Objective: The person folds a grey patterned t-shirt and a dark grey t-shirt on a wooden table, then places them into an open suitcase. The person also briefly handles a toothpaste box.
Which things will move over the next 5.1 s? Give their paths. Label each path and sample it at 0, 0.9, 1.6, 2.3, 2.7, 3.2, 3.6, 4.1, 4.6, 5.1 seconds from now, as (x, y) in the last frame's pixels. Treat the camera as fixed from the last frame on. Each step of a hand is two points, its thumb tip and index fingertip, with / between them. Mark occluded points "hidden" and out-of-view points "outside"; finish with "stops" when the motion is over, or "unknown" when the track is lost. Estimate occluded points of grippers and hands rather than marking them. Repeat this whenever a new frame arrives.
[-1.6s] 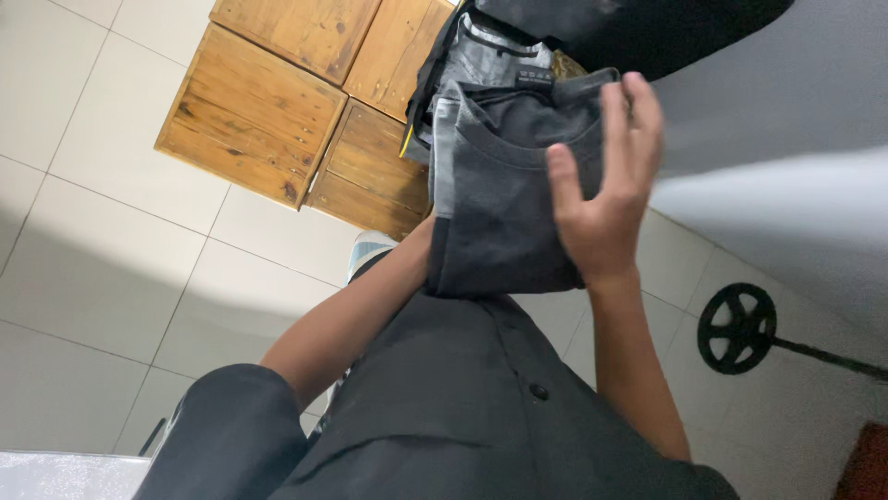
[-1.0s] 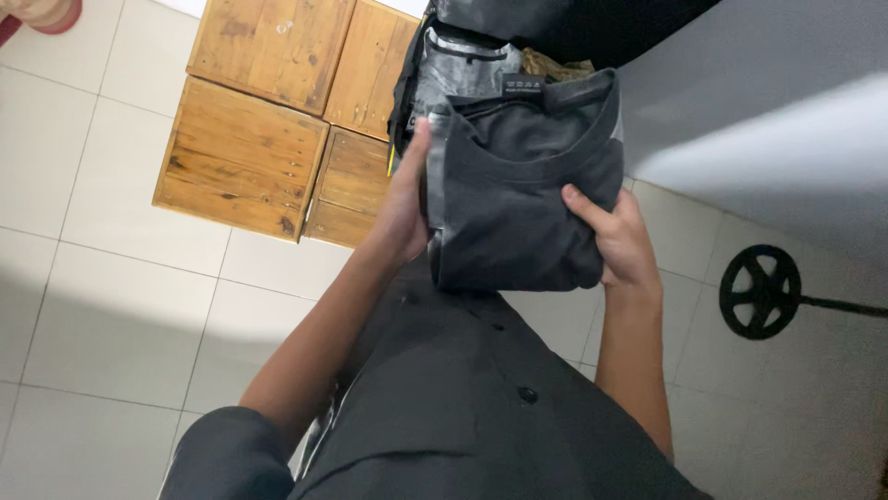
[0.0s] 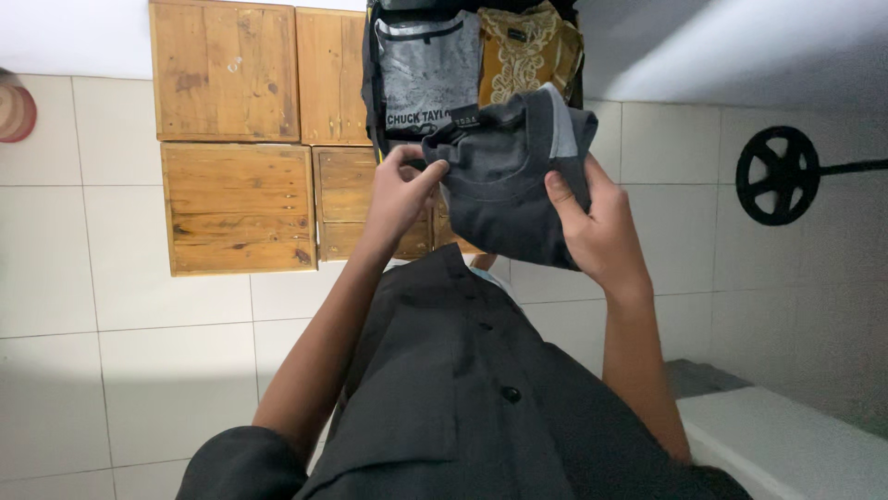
folded dark grey t-shirt: (516, 178) (493, 189) (478, 206) (461, 217) (461, 208) (469, 229) (505, 254) (503, 289) (458, 270) (468, 250)
left hand: (439, 166)/(430, 159) (427, 166)/(447, 174) (448, 193)/(460, 196) unknown
right hand: (548, 174)/(548, 158) (560, 164)/(551, 155) (546, 199)/(547, 177) (521, 208)/(515, 178) (537, 159)/(558, 141) (502, 201)/(493, 184) (489, 243)/(506, 212) (487, 235)/(480, 178) (448, 238)/(436, 186) (483, 202)/(511, 147)

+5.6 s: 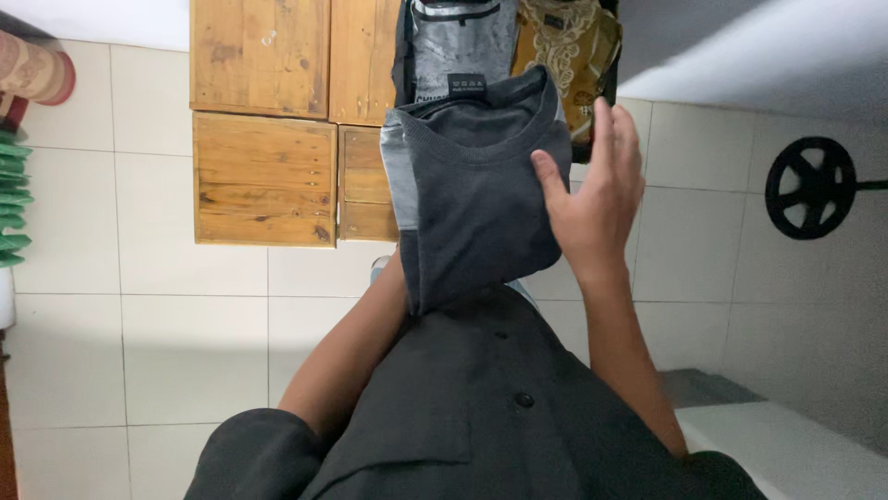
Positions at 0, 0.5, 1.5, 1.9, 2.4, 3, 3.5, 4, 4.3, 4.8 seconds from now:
folded dark grey t-shirt: (508, 213) (515, 198) (509, 84) (469, 62) (467, 31) (469, 49) stops
right hand: (539, 157)/(601, 109) (568, 158)/(573, 137) (569, 71)/(575, 55) (506, 59)/(535, 28) (515, 33)/outside (569, 20)/outside (562, 27)/(573, 7) (528, 57)/(533, 36) (558, 41)/(556, 31) outside

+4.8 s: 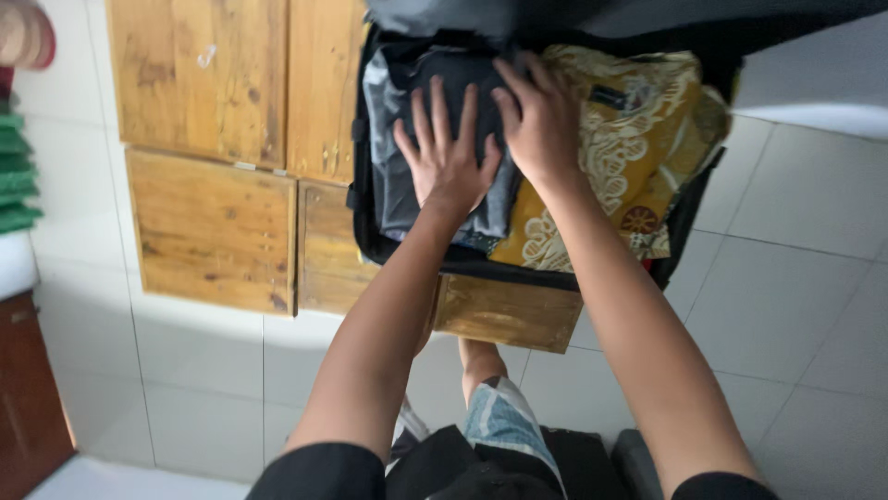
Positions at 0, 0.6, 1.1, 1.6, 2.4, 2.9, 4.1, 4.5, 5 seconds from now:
blue and white Fresh toothpaste box: hidden hidden hidden hidden (454, 404) (411, 378) outside outside outside
small black and purple soap pack: hidden hidden hidden hidden (344, 377) (307, 286) (332, 310) stops
left hand: (490, 139)/(470, 86) (385, 239)/(383, 235) (417, 252)/(405, 240) (418, 267)/(399, 250) (347, 404)/(322, 371) (327, 305)/(292, 279) outside outside outside
right hand: (498, 90)/(497, 57) (435, 261)/(439, 258) (445, 247)/(447, 239) (441, 241)/(449, 218) (504, 412)/(502, 377) (426, 334)/(436, 315) outside/(302, 492) outside/(369, 437) outside/(483, 426)

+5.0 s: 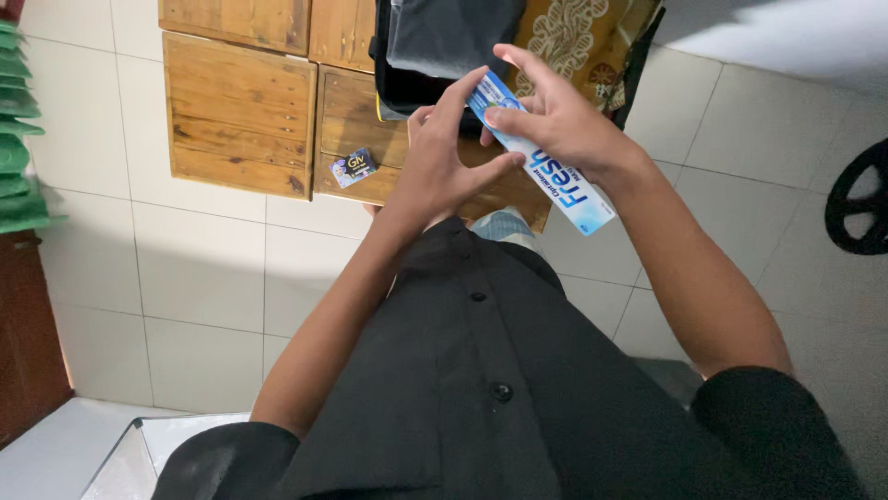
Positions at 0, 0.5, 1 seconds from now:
blue and white Fresh toothpaste box: (541, 153) (478, 137) (458, 185)
left hand: (518, 164)/(480, 69) (411, 103)/(426, 91) (423, 128)/(452, 121)
right hand: (489, 114)/(495, 47) (516, 136)/(498, 115) (469, 202)/(462, 179)

